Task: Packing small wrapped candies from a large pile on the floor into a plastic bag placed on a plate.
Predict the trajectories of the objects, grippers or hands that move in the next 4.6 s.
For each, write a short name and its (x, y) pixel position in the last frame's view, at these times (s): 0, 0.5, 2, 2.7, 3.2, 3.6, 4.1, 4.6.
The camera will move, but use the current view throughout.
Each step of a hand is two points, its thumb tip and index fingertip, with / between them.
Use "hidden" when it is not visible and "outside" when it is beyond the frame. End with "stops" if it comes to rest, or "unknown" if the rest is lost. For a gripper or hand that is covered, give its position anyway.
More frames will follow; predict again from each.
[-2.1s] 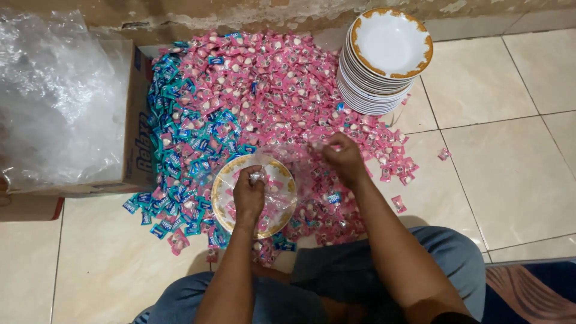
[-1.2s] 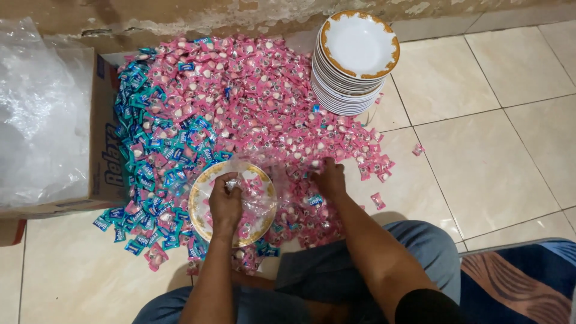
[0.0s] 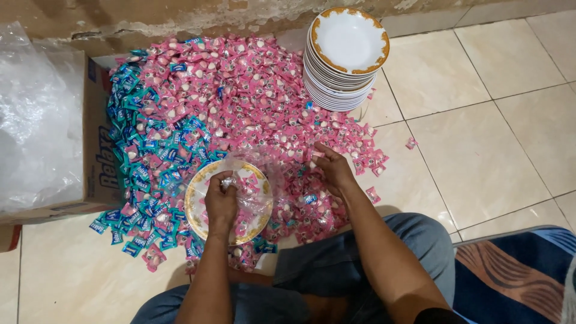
handful of pink wrapped candies: (318, 165) (318, 157) (316, 151) (322, 152) (330, 167) (321, 159) (242, 167) hidden
right hand: (311, 158)/(315, 143) (337, 149)/(318, 135) (315, 152)/(312, 143) (339, 142)/(328, 129) (326, 162)/(329, 161) (317, 154)/(319, 153) (242, 170)/(240, 157) (302, 191)/(315, 171)

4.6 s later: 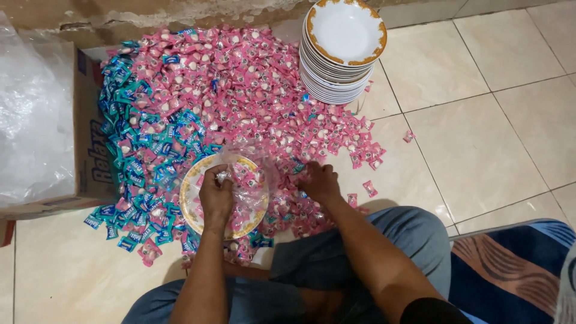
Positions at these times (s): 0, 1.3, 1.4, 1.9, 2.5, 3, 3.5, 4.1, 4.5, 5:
handful of pink wrapped candies: (301, 178) (303, 157) (300, 157) (252, 161) hidden hidden hidden hidden hidden hidden
handful of pink wrapped candies: hidden hidden hidden hidden hidden (317, 153) (313, 150) (313, 168) (277, 147) (237, 170)
right hand: (296, 185)/(310, 165) (310, 159)/(304, 136) (306, 158)/(301, 137) (254, 153)/(245, 143) (301, 159)/(300, 138) (319, 157)/(320, 138) (319, 154)/(315, 136) (310, 168)/(314, 163) (266, 151)/(272, 149) (245, 178)/(225, 157)

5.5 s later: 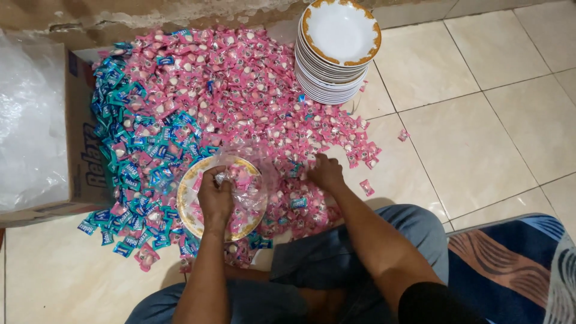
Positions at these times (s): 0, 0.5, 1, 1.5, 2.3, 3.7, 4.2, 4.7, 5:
handful of pink wrapped candies: hidden hidden hidden hidden hidden hidden (295, 184) (305, 180) (306, 176)
right hand: (309, 173)/(317, 156) (311, 160)/(310, 153) (315, 154)/(317, 160) (306, 175)/(310, 173) (272, 153)/(268, 139) (288, 155)/(286, 153) (291, 190)/(295, 182) (308, 169)/(308, 165) (308, 162)/(309, 159)

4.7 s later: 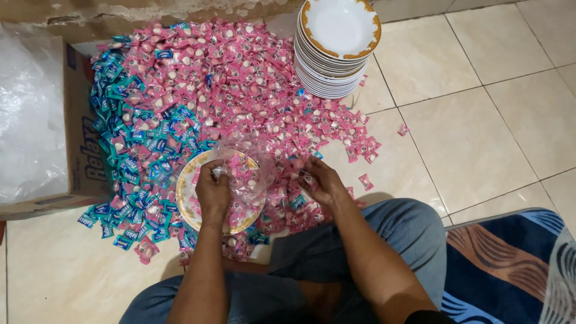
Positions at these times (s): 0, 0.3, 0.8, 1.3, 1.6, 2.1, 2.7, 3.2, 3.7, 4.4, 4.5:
handful of pink wrapped candies: (305, 175) (306, 171) (288, 156) (233, 175) hidden hidden hidden hidden hidden hidden hidden
handful of pink wrapped candies: hidden hidden hidden hidden hidden (283, 168) (297, 164) (302, 164) (304, 166) (306, 155) (285, 140)
right hand: (307, 164)/(307, 160) (307, 157)/(308, 153) (288, 144)/(290, 139) (235, 178)/(224, 173) (289, 164)/(285, 159) (286, 170)/(282, 162) (306, 151)/(296, 142) (312, 147)/(293, 144) (310, 155)/(301, 139) (305, 146)/(302, 148) (275, 138)/(273, 140)

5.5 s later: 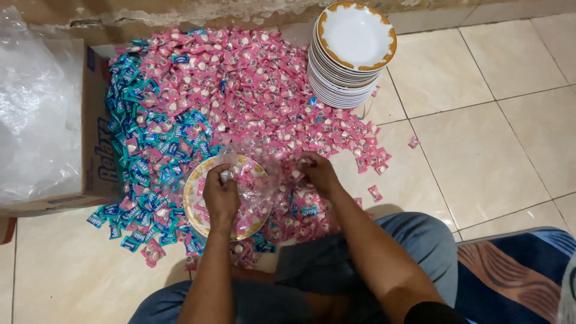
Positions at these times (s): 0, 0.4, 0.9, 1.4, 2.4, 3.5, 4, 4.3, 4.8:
handful of pink wrapped candies: (301, 167) (313, 159) (311, 167) (296, 178) (307, 167) (255, 167) hidden hidden hidden
right hand: (298, 166)/(297, 156) (332, 153)/(313, 142) (313, 162)/(303, 146) (293, 183)/(291, 180) (308, 168)/(308, 163) (254, 166)/(254, 173) (303, 174)/(301, 163) (315, 163)/(312, 163) (318, 162)/(321, 153)

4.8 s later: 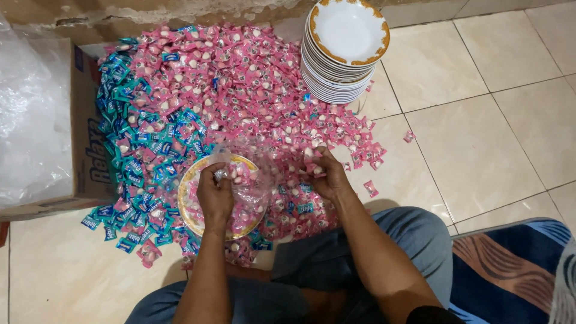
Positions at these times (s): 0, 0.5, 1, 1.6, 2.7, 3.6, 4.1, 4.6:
handful of pink wrapped candies: (312, 162) (310, 162) (340, 154) (304, 158) (290, 154) hidden hidden hidden
right hand: (312, 159)/(315, 151) (331, 152)/(314, 147) (336, 146)/(338, 148) (297, 154)/(300, 157) (291, 155)/(282, 146) (309, 168)/(311, 156) (313, 159)/(295, 143) (312, 170)/(299, 145)

